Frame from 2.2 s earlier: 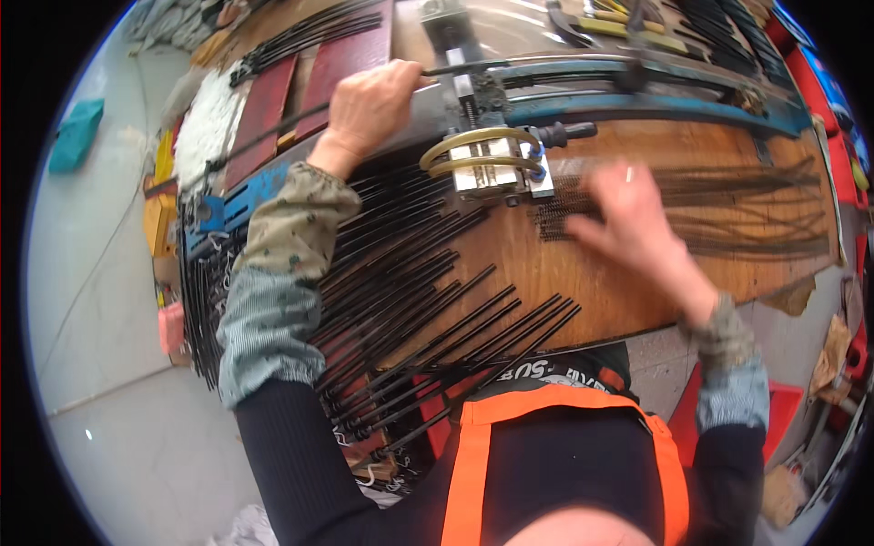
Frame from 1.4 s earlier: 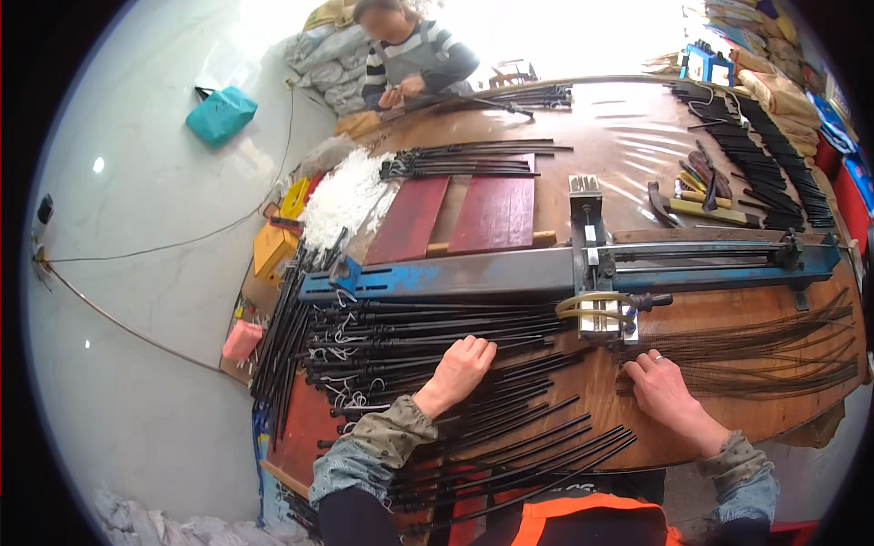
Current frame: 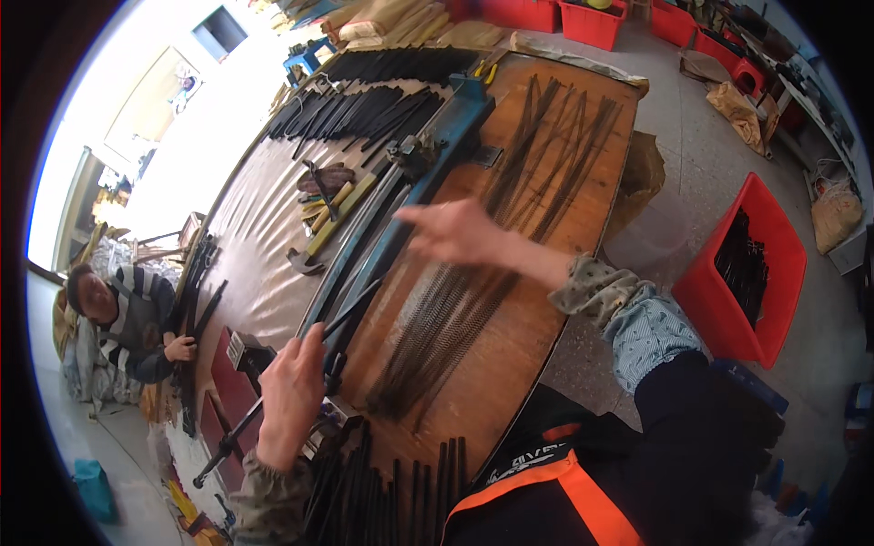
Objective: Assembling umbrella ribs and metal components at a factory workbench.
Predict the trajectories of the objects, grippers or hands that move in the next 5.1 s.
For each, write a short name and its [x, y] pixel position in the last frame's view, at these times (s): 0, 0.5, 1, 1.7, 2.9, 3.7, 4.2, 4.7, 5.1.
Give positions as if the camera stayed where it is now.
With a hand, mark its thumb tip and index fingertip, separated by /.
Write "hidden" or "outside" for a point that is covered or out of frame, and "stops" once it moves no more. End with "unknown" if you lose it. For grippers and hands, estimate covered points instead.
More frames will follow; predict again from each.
black umbrella shaft: [280, 382] [259, 410] [265, 442] [217, 490] [257, 446] [264, 434] [270, 435] [189, 374] [189, 374]
long thin coil spring: [437, 225] [390, 265] [366, 296] [186, 299] [349, 256] hidden hidden hidden hidden
left hand: [324, 346]/[321, 322] [290, 374]/[289, 351] [284, 427]/[277, 401] [206, 476]/[208, 479] [276, 396]/[274, 402] [278, 390]/[277, 398] [278, 384]/[274, 392] [338, 470]/[328, 472] [372, 468]/[365, 473]
right hand: [412, 245]/[394, 209] [375, 300]/[354, 270] [333, 356]/[321, 345] [286, 350]/[286, 347] [379, 192]/[381, 185] [374, 327]/[356, 316] [358, 343]/[351, 331] [423, 402]/[411, 402] [407, 405]/[403, 399]

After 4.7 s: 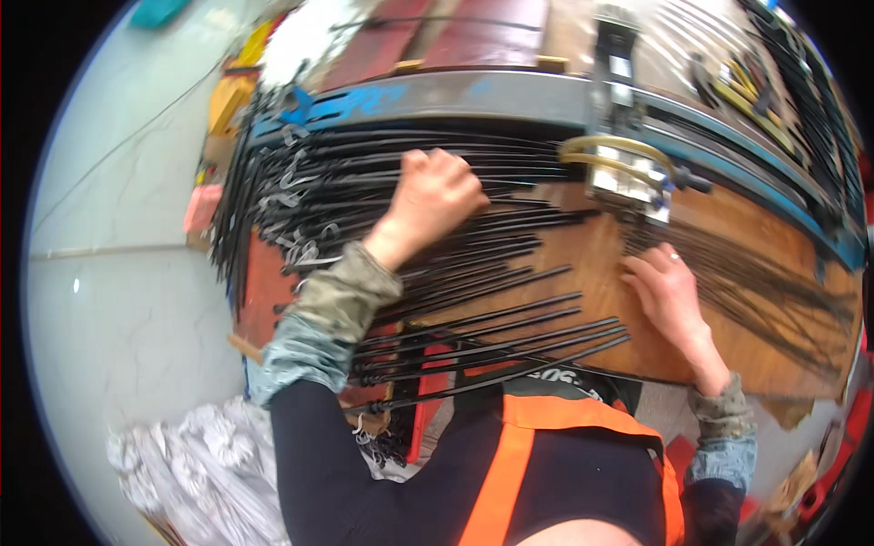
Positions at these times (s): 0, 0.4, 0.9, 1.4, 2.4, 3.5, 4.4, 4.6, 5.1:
black umbrella shaft: [410, 205] [407, 230] [459, 240] [475, 256] [654, 112] [381, 29] [331, 95] [380, 80] [452, 74]
long thin coil spring: hidden [737, 303] [763, 326] [739, 328] [775, 225] [669, 56] outside [670, 94] [721, 136]
left hand: [479, 186]/[470, 176] [521, 238]/[507, 231] [553, 248]/[543, 238] [551, 268]/[546, 255] [668, 142]/[711, 139] [427, 37]/[430, 17] [367, 71]/[362, 61] [439, 80]/[434, 69] [581, 89]/[560, 82]
right hand: [631, 275]/[629, 262] [625, 258]/[628, 249] [635, 259]/[648, 265] [629, 270]/[627, 257] [764, 210]/[784, 190] [733, 172]/[740, 153] [630, 76]/[635, 77] [765, 148]/[765, 147] [795, 178]/[799, 177]

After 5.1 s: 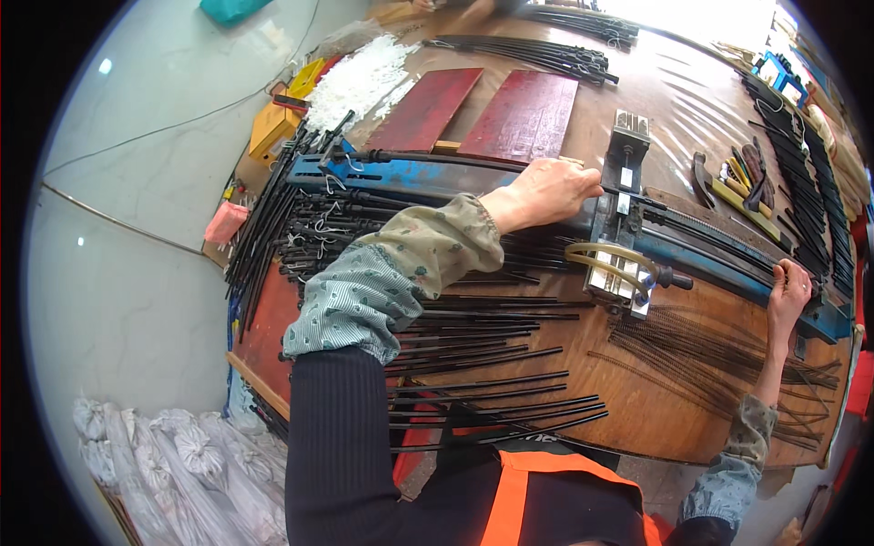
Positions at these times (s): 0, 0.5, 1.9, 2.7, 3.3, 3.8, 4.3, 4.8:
black umbrella shaft: [492, 164] [519, 167] [519, 92] hidden hidden hidden hidden hidden
black umbrella shaft: hidden hidden [418, 269] [422, 275] [490, 179] [469, 201] [383, 132] [380, 171]
long thin coil spring: hidden hidden [734, 377] [703, 405] [752, 348] [732, 334] [680, 43] [582, 75]
left hand: [597, 191]/[581, 183] [590, 184]/[575, 180] [499, 275]/[485, 268] [544, 334]/[560, 323] [628, 238]/[685, 240] [586, 240]/[640, 237] [443, 128]/[442, 115] [413, 166]/[411, 149]
right hand: [781, 265]/[785, 264] [711, 287]/[719, 267] [643, 344]/[652, 344] [603, 361]/[616, 335] [717, 294]/[757, 263] [686, 294]/[704, 268] [635, 181]/[633, 176] [602, 175]/[612, 179]

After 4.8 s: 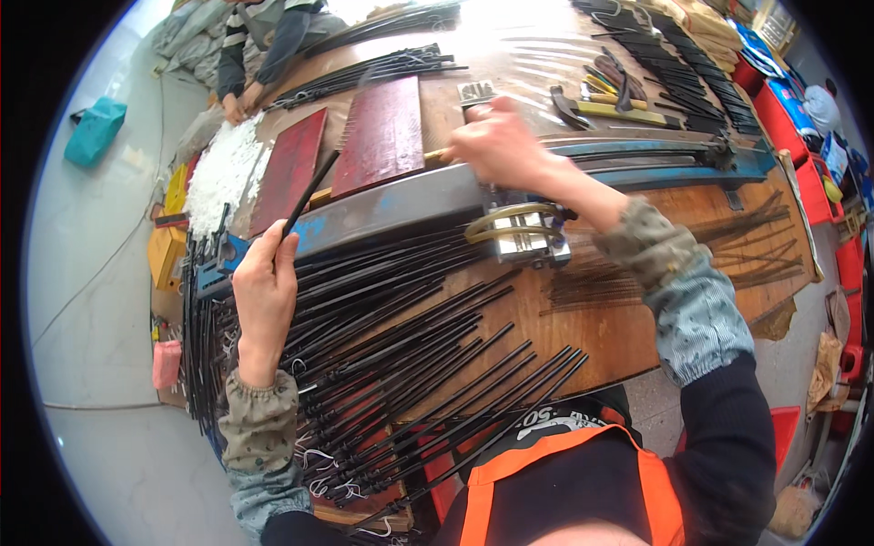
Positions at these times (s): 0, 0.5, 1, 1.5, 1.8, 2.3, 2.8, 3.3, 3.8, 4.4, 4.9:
black umbrella shaft: [273, 253] [367, 189] [365, 193] [362, 195] [364, 195] [319, 167] [304, 149] [289, 130] stops
black umbrella shaft: hidden hidden hidden hidden hidden hidden [381, 359] [411, 356] [495, 198] [442, 199] [279, 175]
long thin coil spring: [403, 75] [608, 138] [606, 143] hidden hidden hidden hidden hidden hidden hidden hidden
long thin coil spring: hidden hidden hidden hidden hidden hidden [644, 266] [660, 272] [713, 239] [682, 201] [525, 76]
left hand: [289, 239]/[281, 223] [461, 168]/[448, 161] [461, 170]/[449, 171] [451, 164]/[436, 170] [451, 171]/[436, 176] [396, 162]/[396, 153] [477, 322]/[462, 318] [496, 325]/[484, 323] [566, 208]/[586, 191] [520, 199]/[541, 174] [327, 155]/[318, 143]
right hand: [462, 155]/[472, 153] [676, 142]/[677, 138] [678, 144]/[679, 138] [618, 215]/[615, 201] [580, 218]/[579, 200] [572, 315]/[566, 303] [543, 289]/[548, 285] [558, 288]/[547, 278] [666, 203]/[685, 170] [650, 206]/[654, 181] [600, 167]/[595, 155]

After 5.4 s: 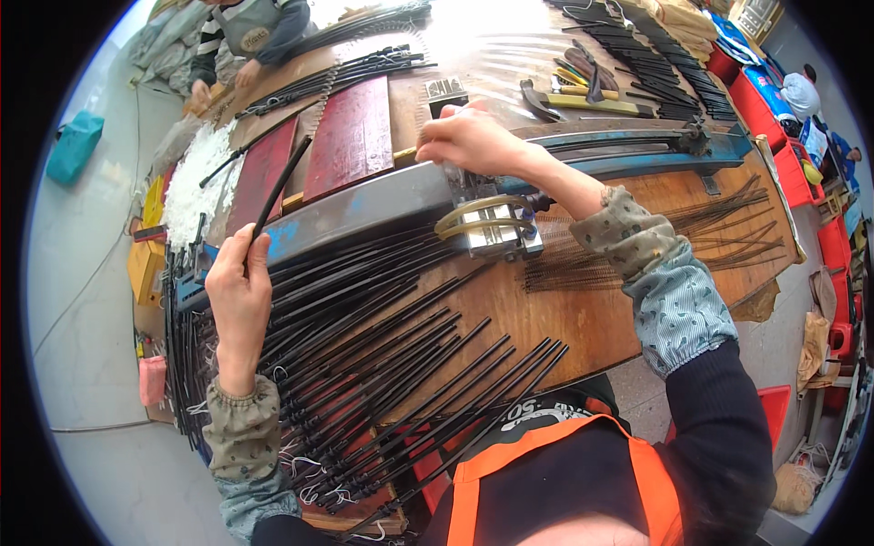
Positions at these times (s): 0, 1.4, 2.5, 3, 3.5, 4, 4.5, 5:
black umbrella shaft: [250, 246] [337, 194] [308, 166] [280, 121] stops
black umbrella shaft: hidden hidden hidden [371, 337] [378, 331] [401, 328] [414, 316] [407, 309]
long thin coil spring: [382, 20] [573, 142] hidden hidden hidden hidden hidden hidden
long thin coil spring: hidden hidden hidden [647, 248] [660, 232] [679, 234] [717, 245] [706, 251]
left hand: [262, 232]/[254, 221] [426, 163]/[417, 166] [362, 198]/[361, 191] [438, 303]/[435, 297] [455, 309]/[464, 282] [479, 312]/[488, 281] [530, 289]/[525, 272] [520, 297]/[524, 275]
right hand: [423, 152]/[426, 147] [635, 160]/[630, 147] [558, 306]/[542, 293] [559, 265]/[550, 257] [560, 256]/[556, 252] [585, 247]/[572, 245] [610, 258]/[602, 244] [604, 279]/[589, 260]

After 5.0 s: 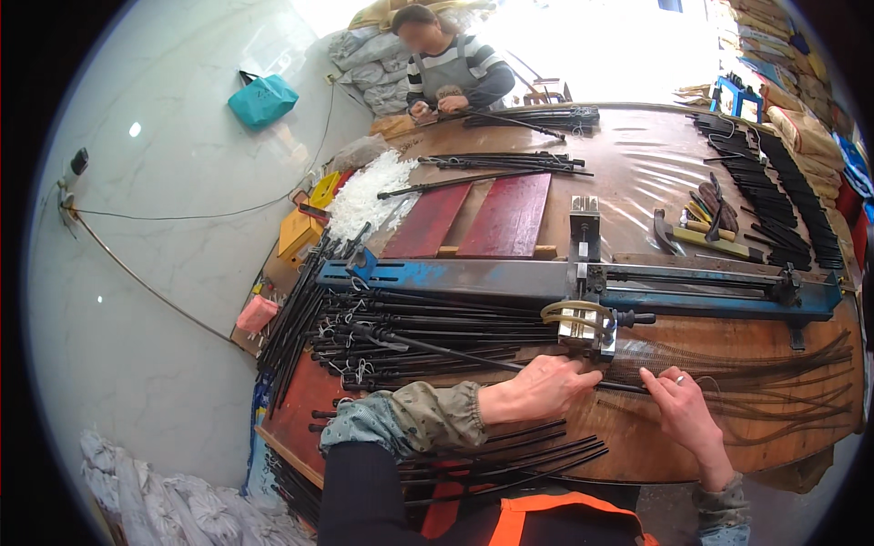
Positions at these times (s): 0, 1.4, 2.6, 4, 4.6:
black umbrella shaft: [498, 364] [523, 277] [411, 263] [500, 259] [495, 245]
long thin coil spring: [751, 399] [757, 321] [548, 178] hidden hidden
left hand: [584, 390]/[594, 374] [573, 296]/[599, 281] [427, 258]/[427, 244] [559, 256]/[548, 257] [555, 247]/[541, 245]
right hand: [657, 401]/[649, 381] [692, 320]/[696, 297] [579, 251]/[576, 251] [679, 338]/[682, 316] [641, 372]/[652, 346]

